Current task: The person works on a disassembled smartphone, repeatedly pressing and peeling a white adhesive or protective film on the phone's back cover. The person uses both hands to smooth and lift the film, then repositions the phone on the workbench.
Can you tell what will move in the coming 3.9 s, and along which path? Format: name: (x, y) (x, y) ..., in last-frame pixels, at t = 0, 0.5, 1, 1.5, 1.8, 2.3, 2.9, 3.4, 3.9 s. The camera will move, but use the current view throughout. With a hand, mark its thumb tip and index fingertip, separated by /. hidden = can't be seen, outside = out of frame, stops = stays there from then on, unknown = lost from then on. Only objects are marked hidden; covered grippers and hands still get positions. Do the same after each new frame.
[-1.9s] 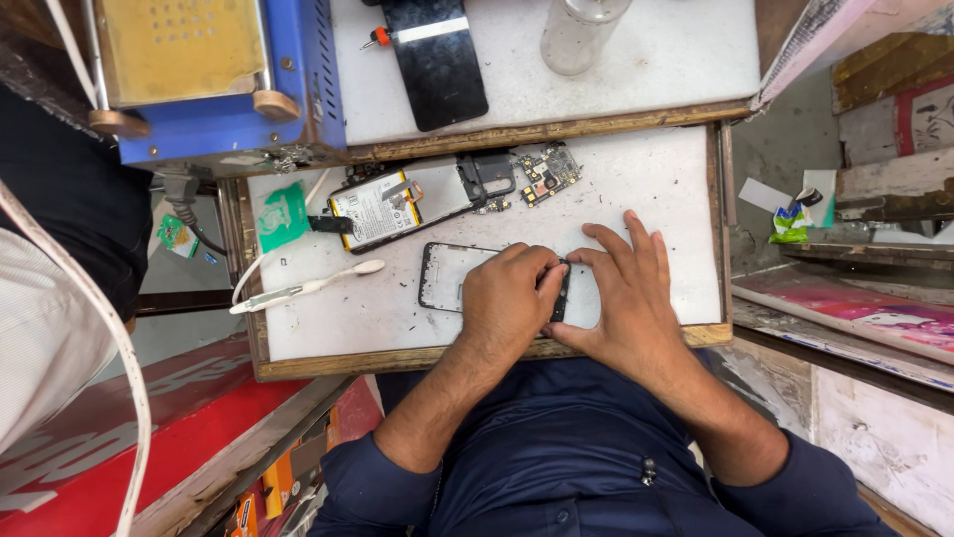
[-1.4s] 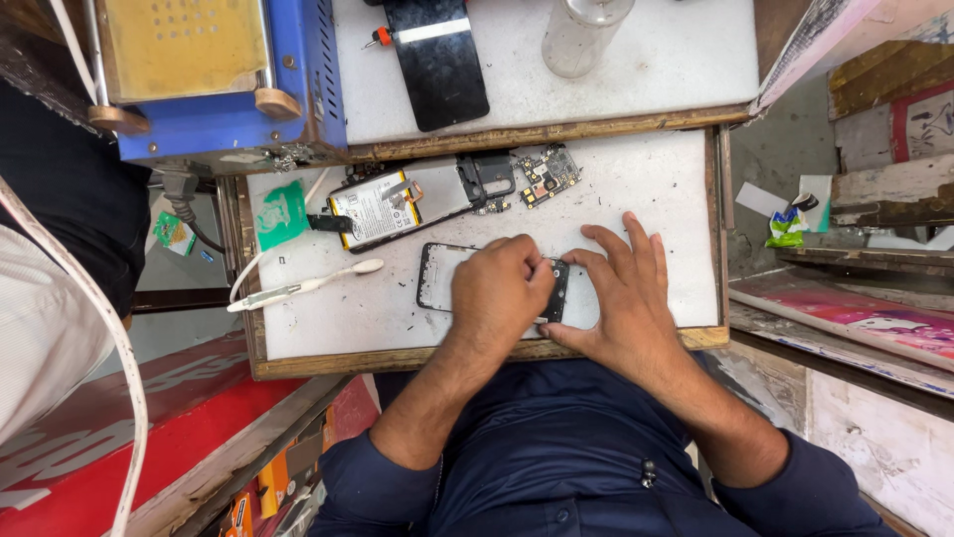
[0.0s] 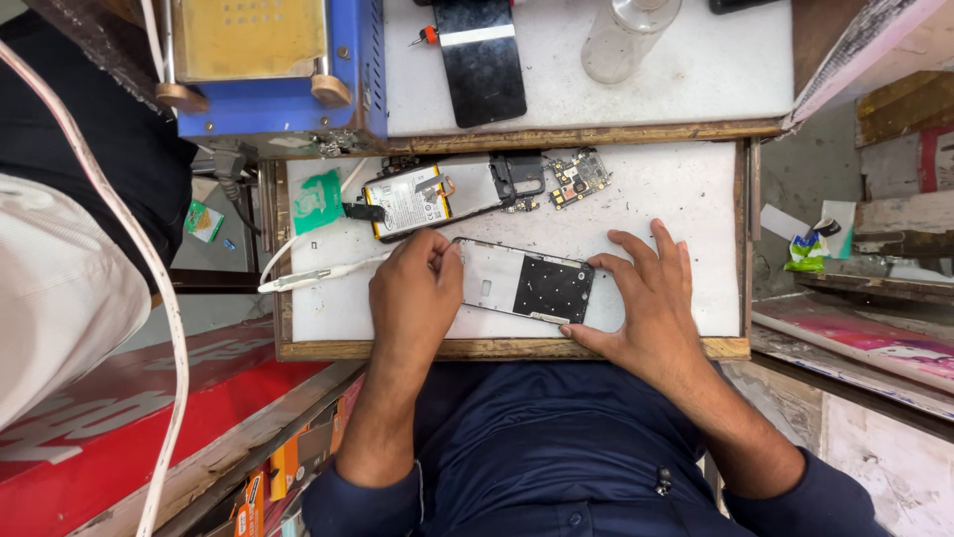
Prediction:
black-rimmed phone back cover frame: (520, 280) (520, 284) (537, 287) (552, 221) (526, 254) (492, 268) (485, 275) stops
left hand: (452, 249)/(444, 256) (439, 258)/(433, 260) (522, 309)/(504, 297) (455, 257)/(452, 236) (473, 246)/(475, 239) (462, 261)/(473, 248) (536, 241)/(534, 234) (527, 258)/(526, 251) (526, 279)/(525, 268)
right hand: (568, 336)/(595, 264) (576, 336)/(600, 266) (563, 302)/(556, 270) (568, 248)/(571, 196) (532, 296)/(534, 244) (585, 297)/(582, 265) (565, 304)/(560, 205) (556, 271)/(553, 225) (554, 252)/(553, 230)

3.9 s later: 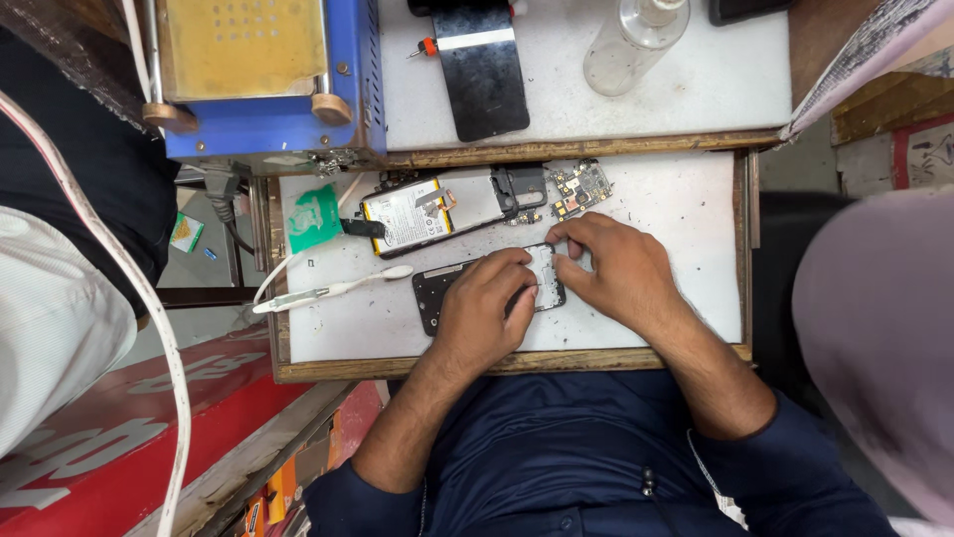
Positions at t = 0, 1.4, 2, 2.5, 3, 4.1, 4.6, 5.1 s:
left hand: (531, 293)/(530, 282) (530, 291)/(528, 281) (528, 288)/(527, 279) (506, 280)/(500, 276) (505, 260)/(496, 255) (507, 255)/(502, 251) stops
right hand: (558, 264)/(556, 242) (561, 279)/(552, 237) (564, 289)/(552, 238) (564, 296)/(562, 241) (555, 279)/(551, 249) stops

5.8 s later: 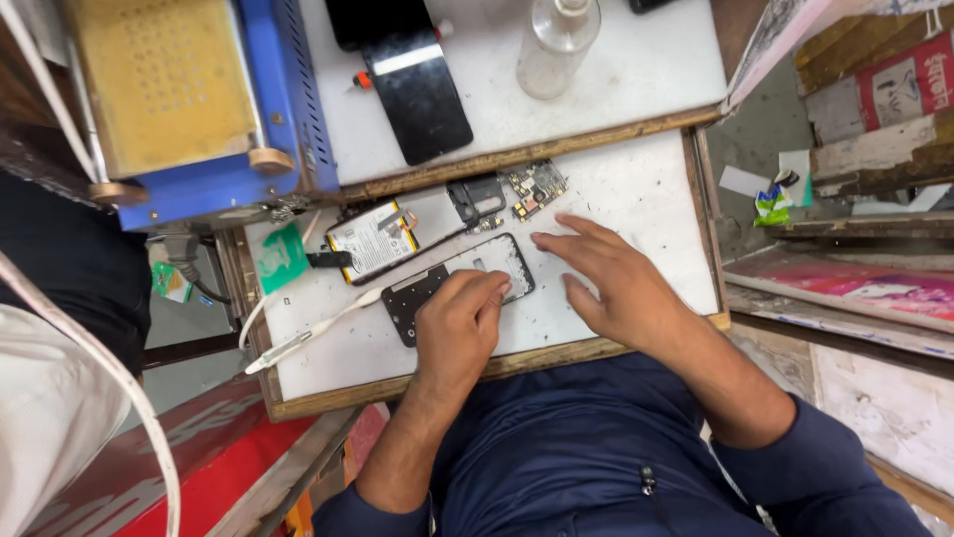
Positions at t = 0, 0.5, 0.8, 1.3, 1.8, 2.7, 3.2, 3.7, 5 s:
left hand: (502, 284)/(504, 274) (469, 287)/(468, 279) (488, 294)/(485, 285) (496, 291)/(493, 283) stops
right hand: (571, 283)/(539, 237) (531, 305)/(505, 230) (541, 322)/(518, 246) (545, 278)/(530, 249) (550, 299)/(531, 250) (551, 302)/(525, 243) (546, 300)/(526, 243) (543, 296)/(524, 242) (543, 285)/(534, 240)

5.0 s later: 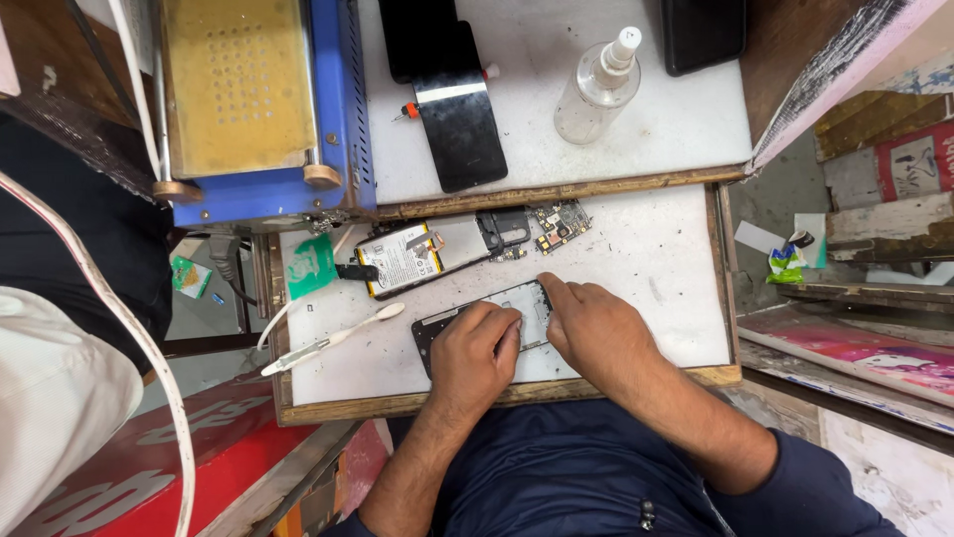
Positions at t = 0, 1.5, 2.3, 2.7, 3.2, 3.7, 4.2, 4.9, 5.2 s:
right hand: (558, 320)/(553, 274) (558, 330)/(543, 280) (551, 327)/(537, 276) (555, 335)/(534, 277) (561, 341)/(536, 278) (556, 324)/(548, 287) (559, 329)/(532, 286) (556, 316)/(535, 283) (563, 326)/(535, 285)

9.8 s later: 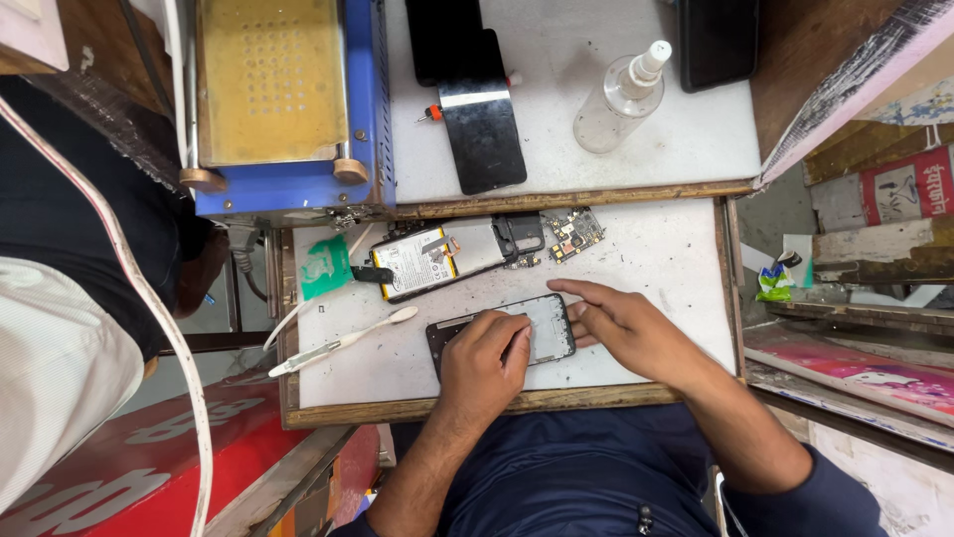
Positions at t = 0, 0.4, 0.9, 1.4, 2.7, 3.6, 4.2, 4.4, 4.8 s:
right hand: (576, 307)/(549, 285) (573, 317)/(557, 302) (606, 287)/(592, 278) (548, 322)/(575, 309) (564, 312)/(562, 287) (558, 291)/(556, 282) (561, 292)/(560, 288) (564, 306)/(558, 289) (559, 289)/(559, 282)

